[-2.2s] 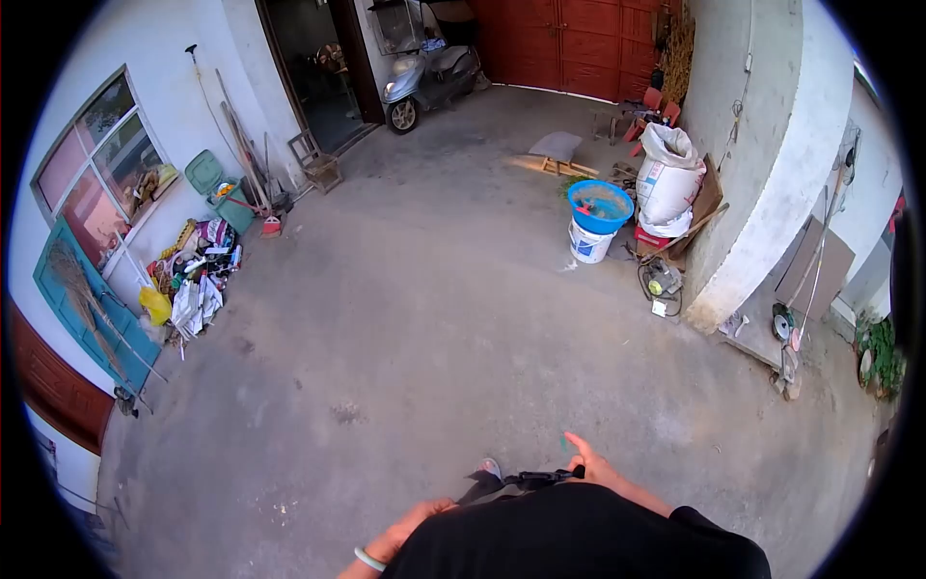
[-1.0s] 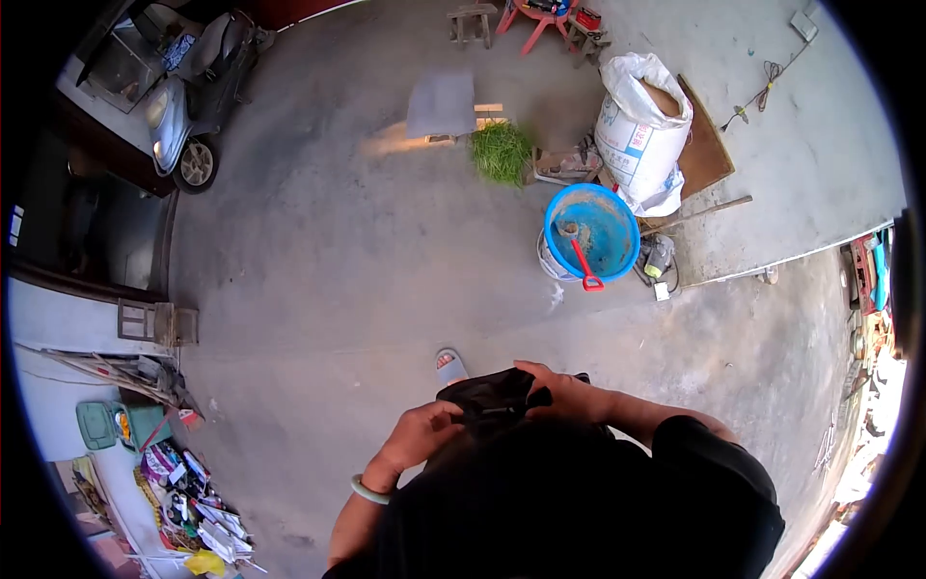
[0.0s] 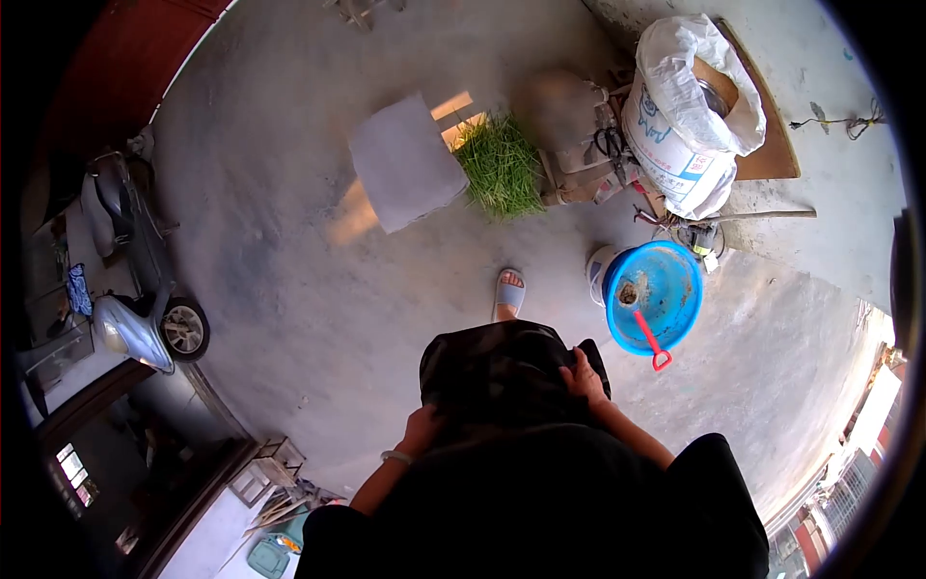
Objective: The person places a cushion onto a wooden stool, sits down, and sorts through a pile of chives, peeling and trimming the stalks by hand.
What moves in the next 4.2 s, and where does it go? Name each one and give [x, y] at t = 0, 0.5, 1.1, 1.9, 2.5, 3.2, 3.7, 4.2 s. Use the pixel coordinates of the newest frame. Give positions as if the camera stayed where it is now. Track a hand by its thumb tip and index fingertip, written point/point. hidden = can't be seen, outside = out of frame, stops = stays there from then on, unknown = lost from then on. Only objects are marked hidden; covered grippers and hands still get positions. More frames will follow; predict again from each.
grey cushion: [407, 162] [407, 162] [407, 154] [391, 180] [363, 257] hidden hidden [401, 232]
low wooden stool: hidden hidden hidden [419, 154] [387, 235] hidden hidden [395, 225]
left hand: [447, 418]/[440, 409] [371, 312]/[373, 312] [377, 122]/[368, 110] [381, 129]/[379, 140] [350, 207]/[354, 208] [391, 226]/[391, 228] [390, 231]/[389, 231] [397, 202]/[412, 198]
right hand: [560, 369]/[576, 345] [473, 306]/[492, 297] [466, 209]/[469, 221] [441, 208]/[429, 202] [408, 299]/[404, 302] [493, 177]/[495, 177] [523, 222]/[528, 221] [476, 204]/[487, 198]

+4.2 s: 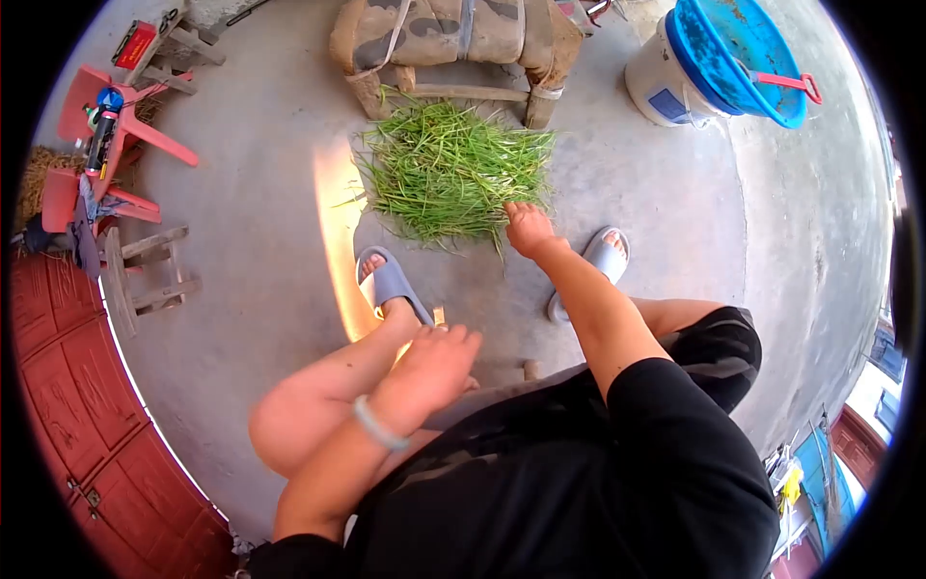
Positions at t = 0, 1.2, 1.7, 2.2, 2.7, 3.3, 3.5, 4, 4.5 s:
small bunch of chive stalks: hidden hidden [503, 150] [487, 149] [488, 243] [543, 308] [554, 287] [515, 230] [571, 254]
left hand: [469, 383]/[472, 350] [442, 371]/[456, 298] [466, 344]/[487, 273] [448, 341]/[452, 272] [484, 269]/[477, 238] [563, 295]/[583, 304] [570, 262]/[591, 272] [528, 202]/[555, 199] [572, 216]/[596, 224]
right hand: [512, 229]/[507, 206] [547, 166]/[550, 163] [507, 152]/[509, 149] [497, 148]/[499, 149] [538, 197]/[531, 208] [598, 253]/[578, 263] [609, 219]/[594, 244] [708, 142]/[679, 137] [617, 187]/[604, 204]

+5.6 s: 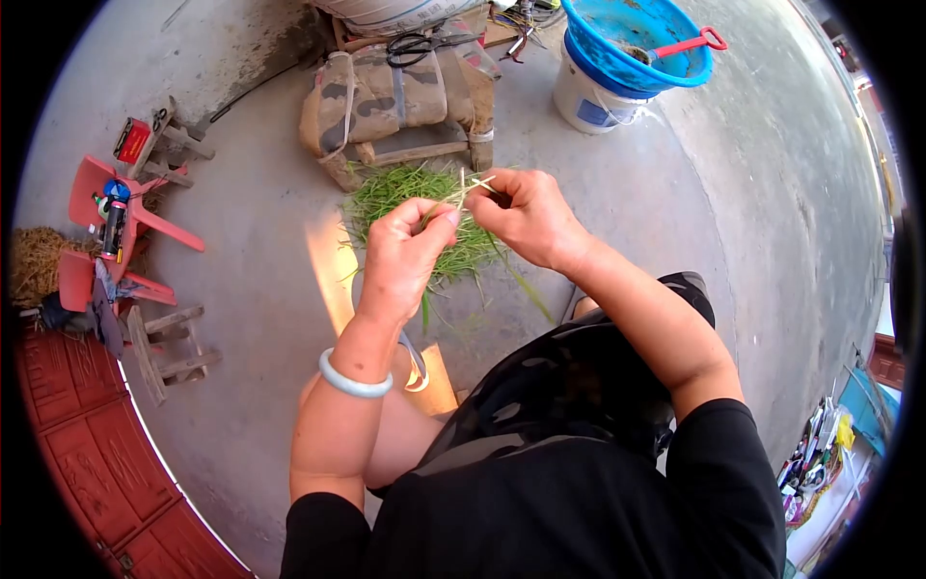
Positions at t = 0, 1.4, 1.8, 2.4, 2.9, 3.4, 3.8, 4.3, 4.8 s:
pile of green chives: [422, 214] [422, 214] [422, 214] [422, 214] [422, 214] [422, 214] [422, 214] [422, 214] [440, 207]
small bunch of chive stalks: [447, 207] [469, 209] [468, 212] [476, 213] [554, 195] [575, 190] [629, 143] [618, 210] [623, 212]
left hand: [453, 215]/[454, 213] [469, 211]/[476, 220] [470, 216]/[480, 228] [481, 210]/[487, 219] [466, 195]/[498, 195] [452, 208]/[473, 215] [437, 280]/[438, 273] [430, 219]/[428, 212] [449, 250]/[451, 240]
right hand: [476, 199]/[483, 207] [495, 204]/[497, 211] [505, 189]/[511, 188] [560, 188]/[559, 181] [543, 138]/[536, 172] [544, 138]/[529, 147] [618, 90]/[588, 103] [620, 178]/[602, 186] [628, 181]/[609, 187]

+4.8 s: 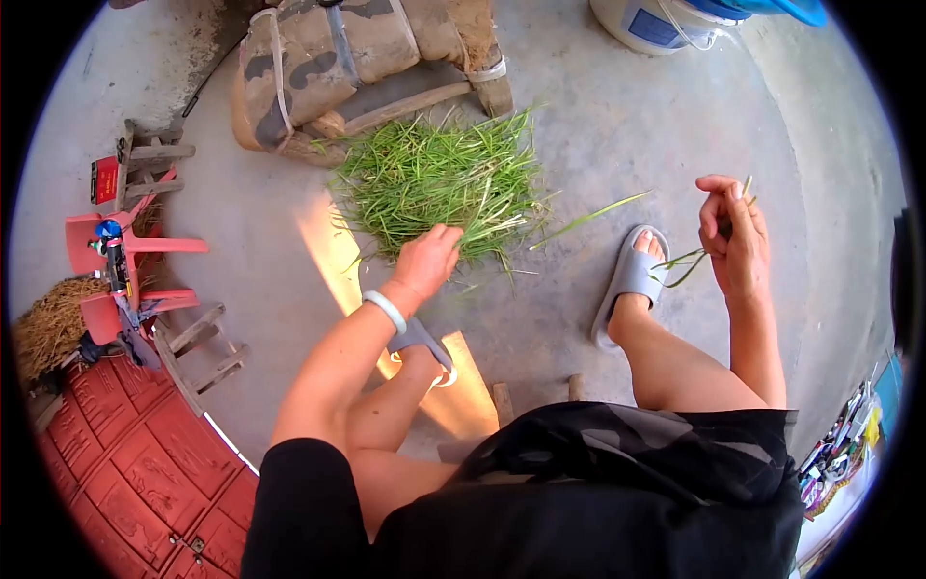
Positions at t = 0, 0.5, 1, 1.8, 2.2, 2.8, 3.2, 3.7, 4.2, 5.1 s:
pile of green chives: [438, 185] [442, 188] [440, 183] [441, 201] [443, 202] [442, 196] [426, 199] [379, 198] [467, 182] [464, 174]
small bunch of chive stalks: [721, 236] [704, 226] [699, 222] [685, 223] [681, 226] [675, 226] [671, 226] [683, 230] [709, 231] [713, 210]
left hand: [455, 249]/[457, 234] [440, 279]/[444, 269] [449, 212]/[453, 187] [452, 281]/[450, 267] [418, 223]/[417, 246] [410, 200]/[409, 215] [390, 229]/[378, 221] [341, 249]/[319, 223] [444, 195]/[432, 155] [500, 143]/[499, 136]
right hand: [735, 181]/[700, 183] [714, 173]/[682, 182] [701, 174]/[674, 187] [687, 172]/[661, 185] [682, 174]/[656, 188] unknown

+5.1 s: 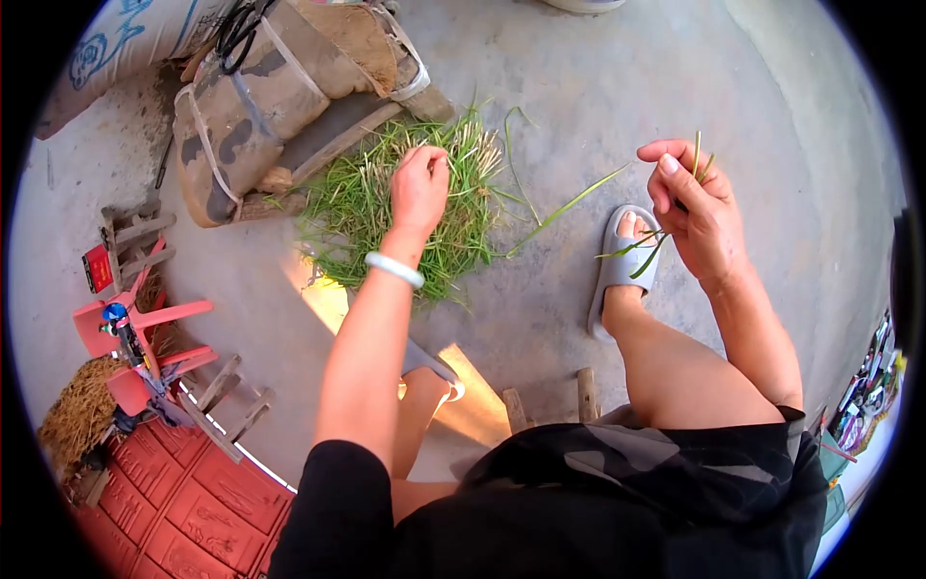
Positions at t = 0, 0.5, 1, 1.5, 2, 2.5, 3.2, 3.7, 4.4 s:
small bunch of chive stalks: [681, 206] [692, 211] [667, 233] [630, 216] [609, 236] [590, 241] [555, 193] [578, 243] [569, 238]
single chive stalk: hidden [468, 150] [385, 208] [481, 251] [524, 267] [524, 262] [507, 282] [516, 284] [510, 299]
left hand: [439, 161]/[437, 153] [471, 149]/[465, 146] [355, 201]/[344, 186] [478, 201]/[491, 160] [516, 215]/[533, 178] [526, 239]/[537, 243] [514, 263]/[524, 273] [511, 262]/[531, 271] [515, 274]/[534, 296]
right hand: [667, 155]/[645, 159] [675, 167]/[657, 173] [633, 192]/[615, 201] [580, 187]/[576, 202] [554, 196]/[557, 214] [540, 194]/[542, 207] [535, 201]/[541, 206] [522, 235]/[529, 242] [532, 251]/[539, 262]

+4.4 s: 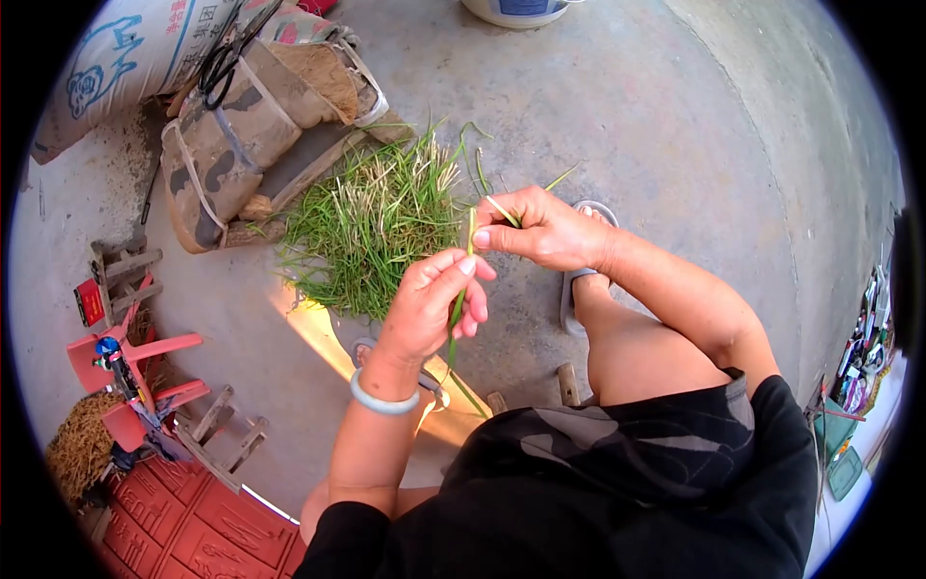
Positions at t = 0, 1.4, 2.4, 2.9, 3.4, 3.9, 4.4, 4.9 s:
small bunch of chive stalks: [509, 220] [589, 144] [641, 105] [635, 106] [627, 110] [616, 126] [628, 114] [606, 152]
single chive stalk: [464, 279] [538, 179] [591, 117] [596, 132] [579, 131] [587, 140] [581, 135] [585, 179]
left hand: [466, 257]/[486, 275] [479, 273]/[492, 286] [469, 251]/[457, 223] [497, 226]/[523, 214] [493, 241]/[511, 246] [477, 222]/[492, 225] [472, 244]/[487, 246] [481, 226]/[488, 226]
right hand: [478, 235]/[487, 245] [592, 78]/[575, 90] [686, 25]/[653, 29] [672, 19]/[651, 24] [659, 33]/[633, 40] [649, 45]/[619, 51] [661, 46]/[637, 48] [678, 66]/[633, 67]

